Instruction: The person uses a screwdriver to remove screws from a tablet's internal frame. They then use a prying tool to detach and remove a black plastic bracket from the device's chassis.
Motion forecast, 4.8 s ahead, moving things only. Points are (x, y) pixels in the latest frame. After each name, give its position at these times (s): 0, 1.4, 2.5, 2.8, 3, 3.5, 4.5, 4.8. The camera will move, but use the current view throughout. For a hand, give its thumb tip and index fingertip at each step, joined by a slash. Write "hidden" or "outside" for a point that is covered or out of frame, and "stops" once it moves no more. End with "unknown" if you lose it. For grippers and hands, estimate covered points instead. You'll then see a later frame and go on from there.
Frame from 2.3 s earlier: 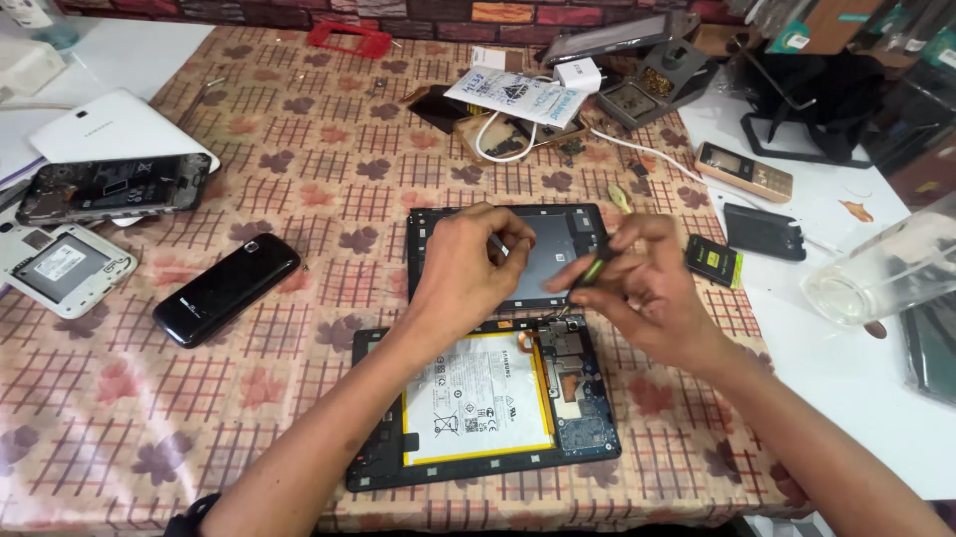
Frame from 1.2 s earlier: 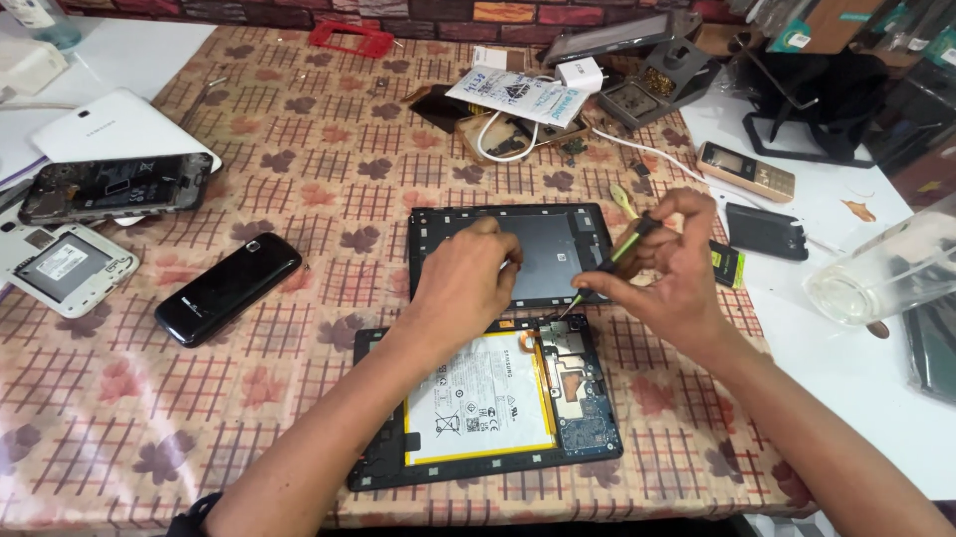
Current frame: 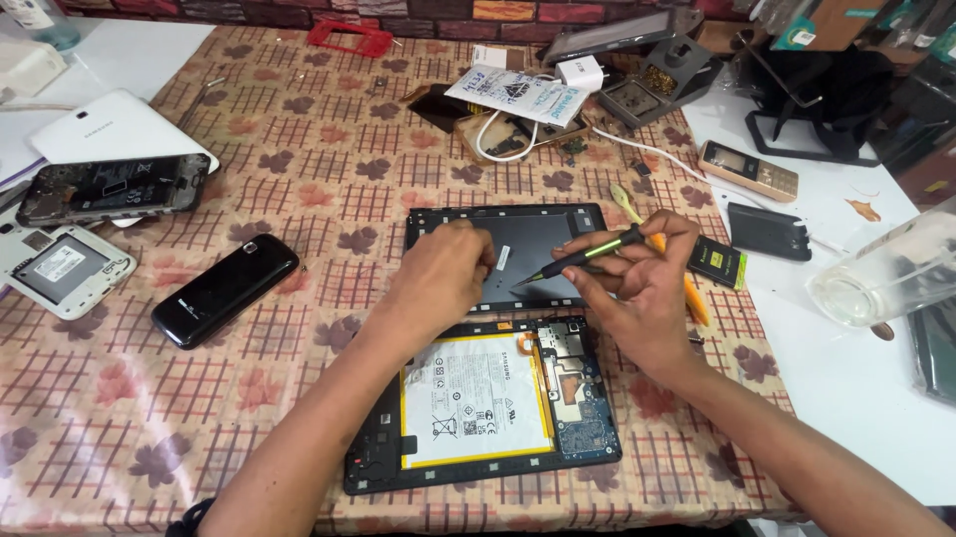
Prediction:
black and green screwdriver: (586, 255) (576, 254) (611, 262) (606, 276) stops
left hand: (479, 270)/(483, 267) (481, 282)/(499, 277) (536, 334)/(550, 328) (552, 354)/(571, 346) (555, 356)/(572, 346) (553, 356)/(575, 353) (555, 363)/(562, 365) (556, 364)/(566, 365)
right hand: (578, 269)/(636, 236) (569, 266)/(625, 234) (612, 274)/(636, 198) (611, 288)/(621, 210) (611, 287)/(619, 210) (607, 286)/(620, 211) (611, 289)/(623, 211) (614, 290)/(624, 209)

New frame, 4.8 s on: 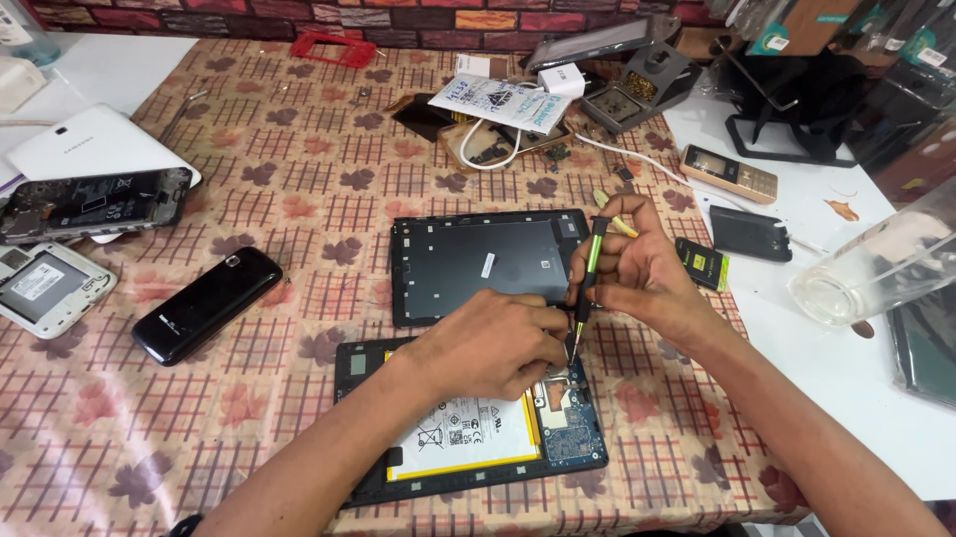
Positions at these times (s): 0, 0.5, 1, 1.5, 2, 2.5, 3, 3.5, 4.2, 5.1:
black and green screwdriver: (589, 280) (589, 283) (590, 282) (589, 286) (587, 294) (596, 324) (601, 312) (591, 315) (593, 315) (586, 309)
left hand: (539, 370)/(549, 370) (537, 368)/(550, 369) (539, 368)/(552, 369) (538, 373)/(552, 374) (533, 373)/(550, 374) (539, 360)/(555, 344) (543, 356)/(550, 345) (542, 352)/(532, 337) (543, 351)/(526, 334) (520, 290)/(521, 279)
right hand: (595, 294)/(603, 215) (595, 295)/(604, 217) (591, 294)/(604, 218) (591, 298)/(603, 220) (573, 339)/(596, 262) (606, 350)/(609, 312) (560, 333)/(605, 267) (604, 340)/(615, 306) (599, 337)/(624, 315) (580, 343)/(608, 288)

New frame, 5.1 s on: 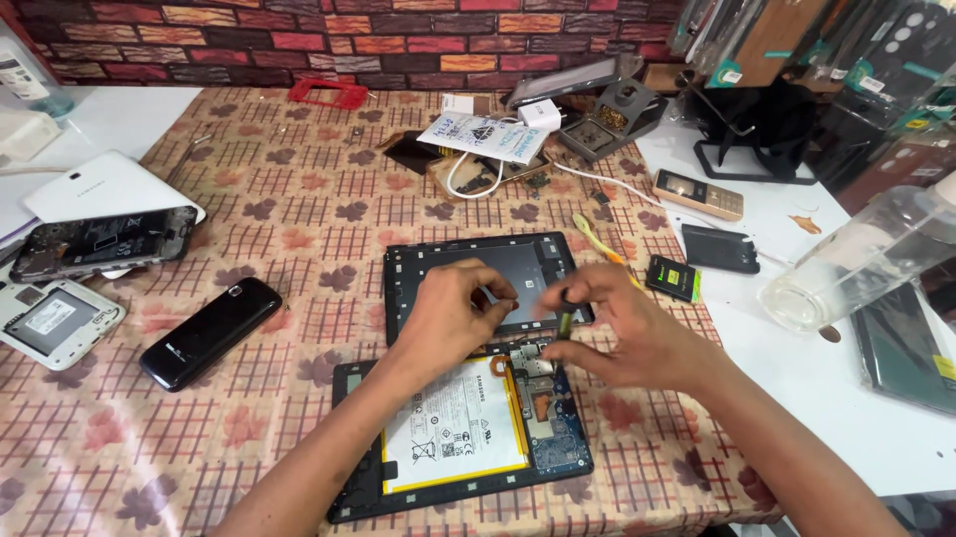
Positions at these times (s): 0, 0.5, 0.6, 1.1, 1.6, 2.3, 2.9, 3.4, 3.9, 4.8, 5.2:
black and green screwdriver: (565, 322) (563, 324) (565, 312) (569, 265) (547, 282) (558, 274) (559, 290) (559, 291) (553, 296) stops
left hand: (506, 308)/(506, 298) (502, 307)/(505, 296) (499, 304)/(502, 293) (456, 292)/(472, 281) (458, 306)/(472, 302) (461, 306)/(475, 301) (491, 343)/(502, 335) stops
right hand: (561, 354)/(583, 301) (557, 355)/(570, 298) (547, 350)/(576, 278) (565, 277)/(614, 230) (541, 296)/(582, 261) (552, 289)/(595, 246) (558, 304)/(591, 246) (559, 306)/(589, 250) (551, 312)/(581, 250) (537, 321)/(557, 264) (544, 312)/(570, 266)

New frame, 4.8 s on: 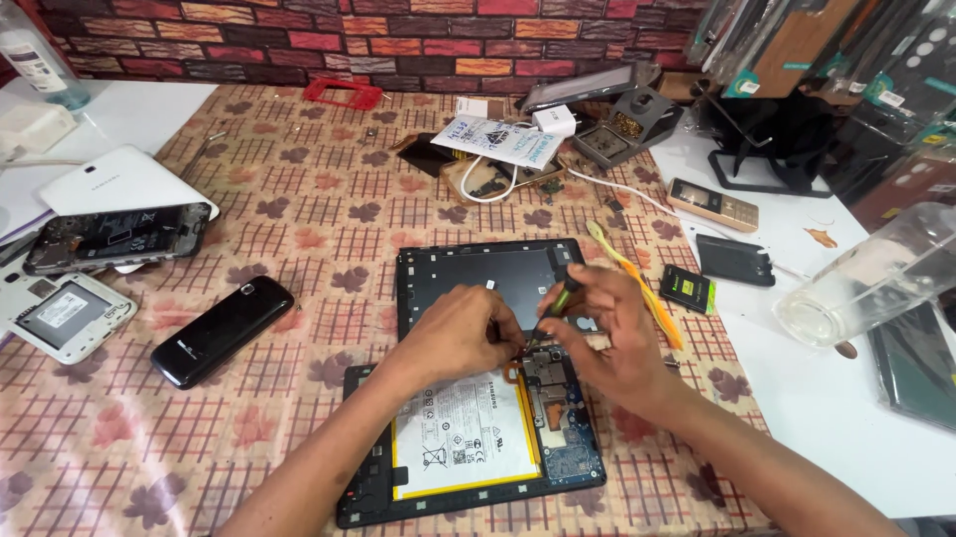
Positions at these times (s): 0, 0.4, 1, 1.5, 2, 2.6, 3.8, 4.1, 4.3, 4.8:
black and green screwdriver: (556, 306) (563, 305) (563, 311) (568, 320) (603, 281) (632, 265) (557, 301) (559, 293) (558, 300) (553, 333)
opened tablet with white battery: (472, 433) (472, 433) (472, 433) (472, 433) (475, 433) (455, 457) (329, 416) (377, 416) (460, 425) (545, 435)
black tablet back cover: (494, 291) (494, 291) (494, 291) (494, 291) (494, 291) (494, 291) (519, 277) (527, 266) (524, 267) (514, 297)
left hand: (505, 353)/(513, 346) (504, 348)/(513, 346) (484, 343)/(500, 342) (489, 341)/(501, 343) (505, 360)/(508, 349) (552, 487)/(542, 466) (385, 466)/(328, 376) (400, 493)/(376, 398) (473, 510)/(456, 403) (546, 422)/(516, 407)
right hand: (549, 327)/(571, 270) (556, 318)/(584, 273) (555, 321)/(581, 284) (539, 334)/(588, 281) (608, 275)/(641, 229) (633, 259)/(664, 211) (564, 322)/(540, 280) (567, 313)/(543, 269) (565, 317)/(537, 271) (548, 351)/(521, 300)

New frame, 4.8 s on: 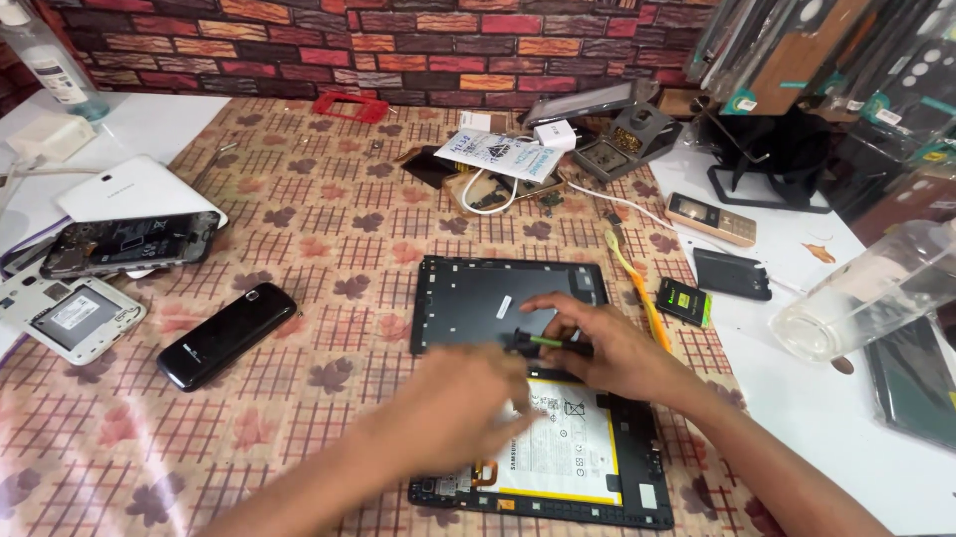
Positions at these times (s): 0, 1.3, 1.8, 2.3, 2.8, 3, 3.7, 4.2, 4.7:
black and green screwdriver: (547, 343) (592, 299) (590, 306) (610, 314) (607, 317) (607, 318) (619, 321) (618, 317) (613, 323)
opened tablet with white battery: (538, 445) (514, 445) stops
left hand: (538, 431)/(510, 416) (544, 413)/(512, 389) (546, 414)/(513, 386) (547, 391)/(542, 379) (550, 396)/(554, 382) (548, 396)/(554, 382) (573, 374)/(578, 368) stops
right hand: (542, 361)/(516, 309) (576, 317)/(587, 257) (577, 322)/(586, 264) (601, 320)/(625, 266) (598, 325)/(622, 273) (595, 328)/(621, 276) (622, 321)/(647, 280) (617, 329)/(640, 277) (623, 328)/(644, 286)

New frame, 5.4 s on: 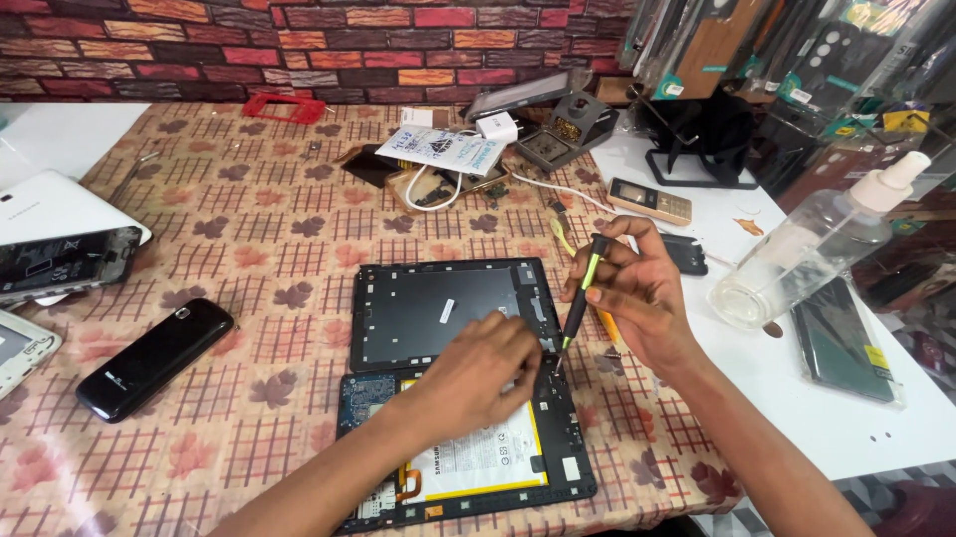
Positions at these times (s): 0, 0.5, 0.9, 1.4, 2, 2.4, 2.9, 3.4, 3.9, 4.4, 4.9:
black and green screwdriver: (583, 292) (575, 322) (569, 349) (565, 362) (572, 359) (595, 379) (579, 369) (571, 370) (573, 370) (572, 362) (607, 321)
small black plastic bracket: hidden (550, 396) (550, 396) (550, 396) (550, 396) (562, 405) (538, 388) (534, 387) (537, 391) (539, 393) (546, 376)
left hand: (524, 378)/(519, 368) (473, 325)/(481, 311) (537, 402)/(545, 373) (544, 435)/(557, 401) (545, 430)/(558, 405) (543, 428)/(555, 408) (540, 419)/(551, 399) (538, 421)/(544, 399) (542, 419)/(551, 400) (541, 424)/(539, 403) (558, 389)/(558, 378)
right hand: (592, 297)/(608, 235) (574, 335)/(579, 275) (568, 365)/(572, 308) (563, 382)/(571, 328) (564, 386)/(580, 328) (603, 397)/(621, 362) (593, 385)/(600, 339) (576, 390)/(582, 343) (584, 384)/(587, 339) (587, 368)/(589, 327) (617, 330)/(645, 284)

